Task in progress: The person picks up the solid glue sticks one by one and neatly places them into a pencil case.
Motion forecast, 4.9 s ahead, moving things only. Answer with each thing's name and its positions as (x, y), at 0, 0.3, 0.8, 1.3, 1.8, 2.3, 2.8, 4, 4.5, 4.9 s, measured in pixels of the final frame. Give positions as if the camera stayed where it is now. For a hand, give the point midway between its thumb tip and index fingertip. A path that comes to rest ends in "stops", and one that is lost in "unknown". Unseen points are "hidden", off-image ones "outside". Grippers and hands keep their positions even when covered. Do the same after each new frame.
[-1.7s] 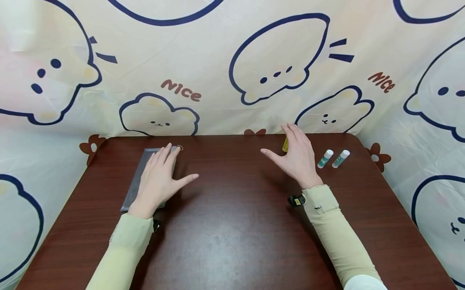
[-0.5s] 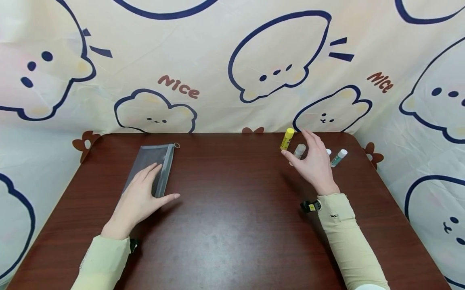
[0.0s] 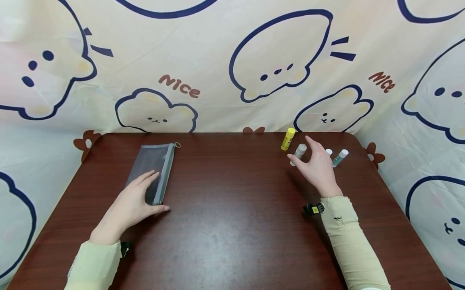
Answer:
gray mesh zipper pencil case: (150, 173) (150, 173) (152, 173) (151, 172) (152, 169) (160, 164) (175, 161) (201, 161) (209, 161) (211, 162)
left hand: (159, 190) (154, 193) (156, 194) (156, 196) (156, 193) (162, 185) (173, 180) (206, 179) (214, 180) (217, 183)
right hand: (293, 146) (293, 149) (293, 155) (293, 156) (293, 156) (293, 156) (293, 156) (291, 153) (290, 153) (287, 153)

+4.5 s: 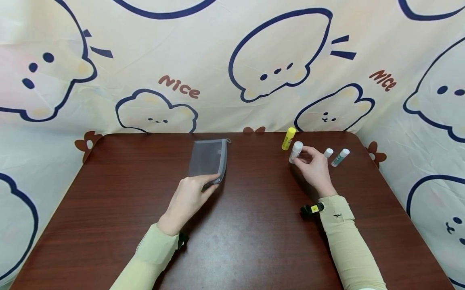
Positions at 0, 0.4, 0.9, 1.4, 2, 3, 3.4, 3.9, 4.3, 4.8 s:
white glue stick: (296, 152) (292, 152) (287, 151) (280, 150) (268, 150) (251, 154) (247, 156) (243, 158) (242, 159) (240, 161)
right hand: (290, 153) (287, 153) (281, 153) (276, 150) (264, 150) (249, 154) (244, 156) (240, 158) (239, 158) (236, 159)

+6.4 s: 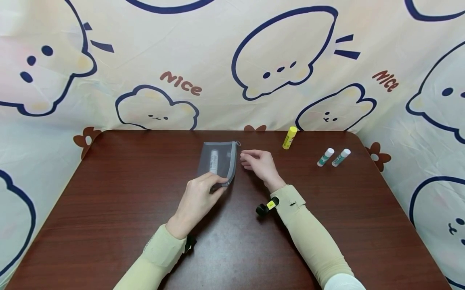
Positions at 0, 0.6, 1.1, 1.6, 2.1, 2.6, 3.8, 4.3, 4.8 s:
right hand: (237, 153) (242, 149) (247, 145) (254, 142) (261, 140) (268, 140) (287, 136) (293, 136) (288, 137)

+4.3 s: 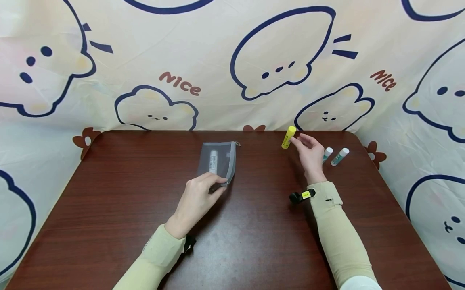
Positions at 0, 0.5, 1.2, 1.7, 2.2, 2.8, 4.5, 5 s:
right hand: (292, 136) (287, 136) (285, 136) (283, 137) (284, 136) (285, 135) (282, 131) (280, 130)

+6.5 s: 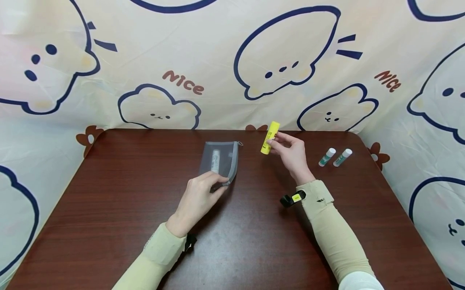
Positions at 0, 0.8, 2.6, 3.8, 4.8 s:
yellow glue stick: (270, 138) (259, 144) (244, 158) (220, 161) (220, 161)
right hand: (266, 137) (256, 143) (240, 155) (236, 155) (244, 147)

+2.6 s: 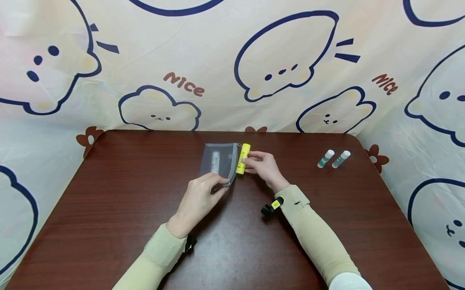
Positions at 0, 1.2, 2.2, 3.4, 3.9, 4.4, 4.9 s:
yellow glue stick: (243, 159) (220, 162) stops
right hand: (239, 156) (236, 156) (244, 148) (262, 142) (270, 140) (280, 138) (287, 137)

